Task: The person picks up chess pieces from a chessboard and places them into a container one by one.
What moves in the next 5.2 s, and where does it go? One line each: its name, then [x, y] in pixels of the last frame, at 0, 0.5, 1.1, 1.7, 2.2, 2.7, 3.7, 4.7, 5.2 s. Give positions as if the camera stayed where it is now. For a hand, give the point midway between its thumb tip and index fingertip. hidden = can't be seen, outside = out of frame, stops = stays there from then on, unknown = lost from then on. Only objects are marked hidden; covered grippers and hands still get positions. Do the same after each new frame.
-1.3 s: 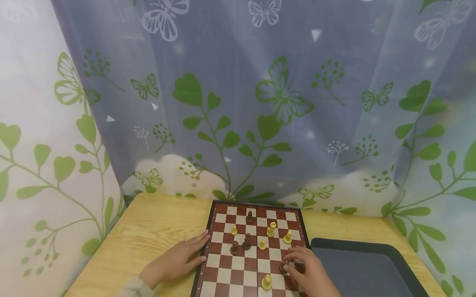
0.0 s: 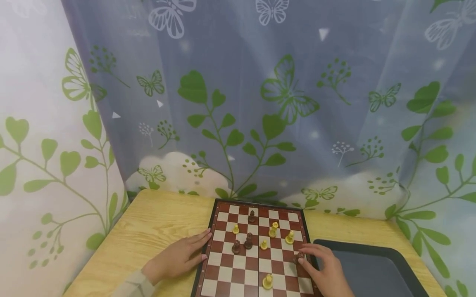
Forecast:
dark brown chess piece: [300, 258] [310, 256] [328, 251] [335, 251] [345, 256] [349, 258] hidden hidden [360, 296]
right hand: [295, 249] [309, 246] [325, 239] [332, 240] [342, 245] [344, 247] [350, 248] [309, 253] [272, 263]

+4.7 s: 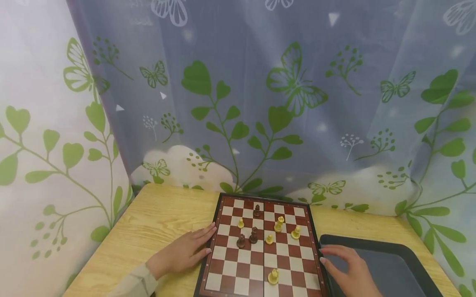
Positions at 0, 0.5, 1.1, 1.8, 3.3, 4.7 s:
gold chess piece: [274, 276] [274, 276] [273, 277] [273, 277] [312, 256] [344, 255]
right hand: [315, 249] [277, 259] [267, 265] [269, 269] [307, 248] [335, 243]

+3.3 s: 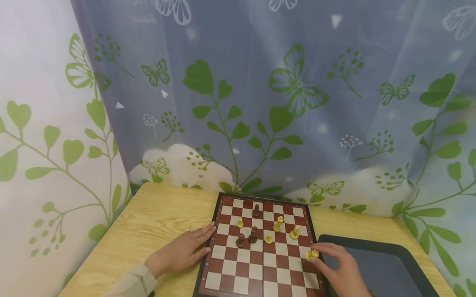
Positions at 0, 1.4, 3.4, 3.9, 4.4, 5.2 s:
gold chess piece: [312, 255] [342, 254] hidden hidden [372, 265] [372, 265]
right hand: [306, 247] [334, 243] unknown

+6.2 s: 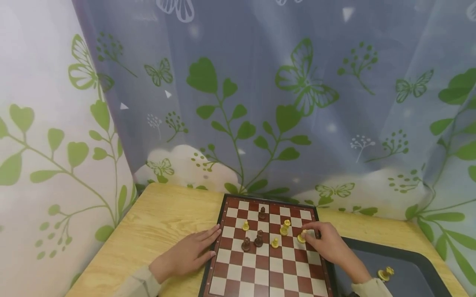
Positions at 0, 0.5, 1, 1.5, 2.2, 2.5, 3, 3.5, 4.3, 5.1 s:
gold chess piece: [302, 237] [303, 237] [313, 233] [336, 238] [367, 249] [373, 253] [383, 256] [386, 258] [385, 270] [358, 292]
right hand: [297, 227] [299, 230] [310, 225] [333, 232] [360, 239] [366, 241] [377, 244] [378, 247] [381, 255] [341, 240]

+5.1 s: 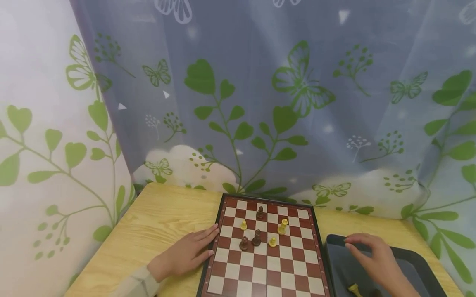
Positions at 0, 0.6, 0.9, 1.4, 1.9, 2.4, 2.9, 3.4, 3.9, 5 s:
tall gold chess piece: [283, 226] [283, 226] [283, 226] [282, 226] [283, 227] [292, 221] [318, 234] [341, 246] [362, 258] [373, 272]
right hand: [338, 239] [297, 221] [288, 219] [281, 220] [281, 219] [290, 215] [314, 224] [336, 237] [356, 248] [369, 259]

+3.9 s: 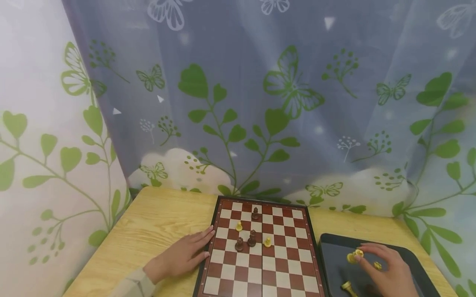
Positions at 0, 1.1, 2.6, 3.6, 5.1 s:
tall gold chess piece: [355, 256] [366, 269] [372, 269] hidden hidden
right hand: [349, 245] [361, 256] [363, 255] [330, 255] [265, 237]

